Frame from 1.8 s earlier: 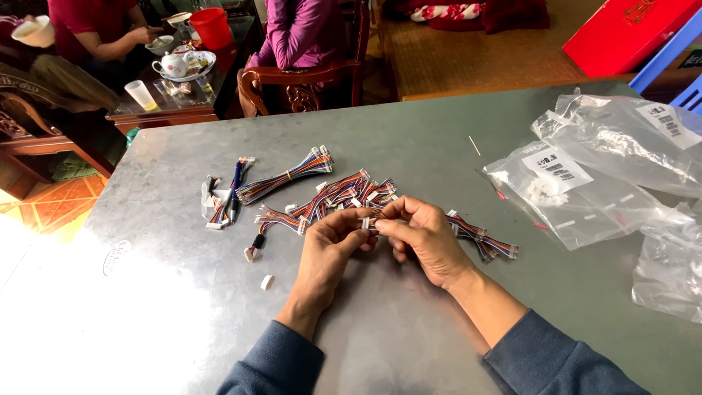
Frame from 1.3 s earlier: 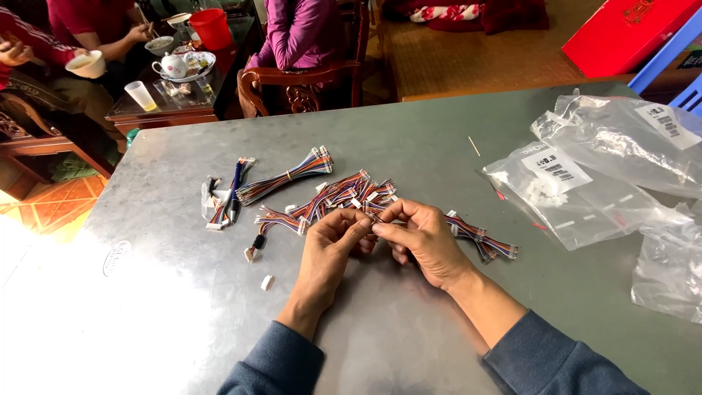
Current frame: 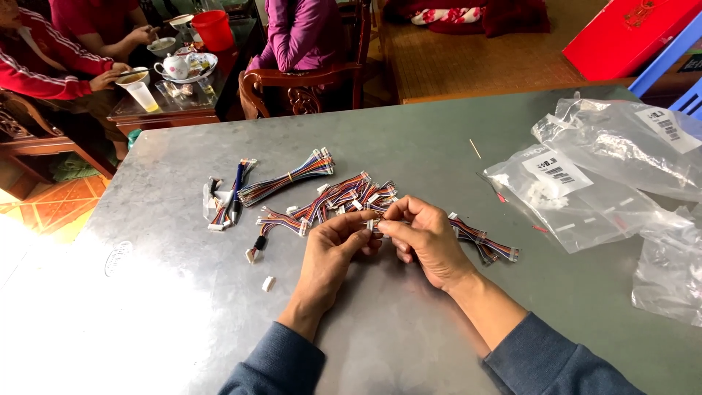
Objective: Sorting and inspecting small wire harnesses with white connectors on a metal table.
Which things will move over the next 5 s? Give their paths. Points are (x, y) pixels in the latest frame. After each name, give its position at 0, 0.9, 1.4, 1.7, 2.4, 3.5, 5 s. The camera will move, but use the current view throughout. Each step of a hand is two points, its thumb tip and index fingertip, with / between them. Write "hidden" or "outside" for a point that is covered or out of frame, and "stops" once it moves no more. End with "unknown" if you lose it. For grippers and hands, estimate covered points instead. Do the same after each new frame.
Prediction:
multicolored wire harness with white connector: (382, 227) (380, 228) (379, 229) (381, 229) hidden (469, 215) (469, 215)
multicolored wire harness: hidden hidden hidden hidden (386, 215) (389, 210) (413, 203)
left hand: (368, 234)/(373, 213) (371, 233)/(376, 212) (369, 234)/(375, 214) (373, 236)/(375, 204) (361, 244)/(367, 229) (379, 228)/(378, 226) (373, 247)/(378, 227)
right hand: (379, 225)/(386, 221) (382, 232)/(388, 231) (380, 233)/(387, 231) (379, 227)/(385, 220) (407, 217)/(406, 216) (375, 214)/(379, 226) (403, 194)/(402, 198)

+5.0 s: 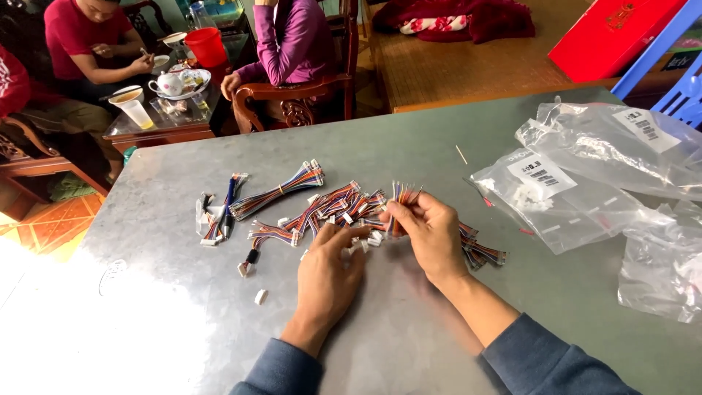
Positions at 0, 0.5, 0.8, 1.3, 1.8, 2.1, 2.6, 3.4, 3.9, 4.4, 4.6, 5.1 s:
multicolored wire harness: (399, 211) (394, 217) (395, 217) (387, 220) (381, 223) (381, 222) (381, 224) (382, 222) (381, 222) (375, 231) (374, 231) (382, 224)
left hand: (362, 255)/(366, 235) (372, 261)/(373, 246) (369, 251)/(368, 246) (363, 239)/(358, 229) (350, 232)/(354, 218) (353, 232)/(357, 217) (358, 236)/(362, 222) (363, 241)/(366, 222) (361, 242)/(365, 218) (354, 244)/(360, 224) (356, 234)/(363, 227) (364, 242)/(366, 223)
right hand: (388, 202)/(388, 206) (381, 210)/(385, 211) (381, 221)/(383, 221) (379, 231)/(378, 226) (366, 236)/(371, 232) (364, 237)/(370, 234) (363, 239)/(369, 234) (370, 236)/(375, 233) (372, 239)/(376, 234) (361, 244)/(365, 244) (365, 243)/(368, 242) (369, 237)/(374, 233)

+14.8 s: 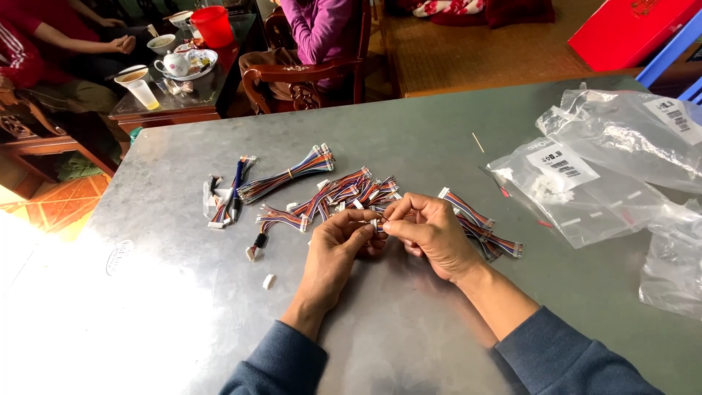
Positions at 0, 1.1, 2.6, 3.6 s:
multicolored wire harness: (386, 225) (386, 226) (481, 201) (481, 201)
small white connector housing: (374, 226) (375, 226) (457, 187) (457, 187)
left hand: (372, 228)/(379, 214) (371, 228)/(378, 215) (351, 242)/(355, 219) (379, 223)/(382, 228)
right hand: (384, 228)/(389, 225) (387, 232)/(388, 229) (405, 213)/(405, 214) (368, 210)/(367, 208)

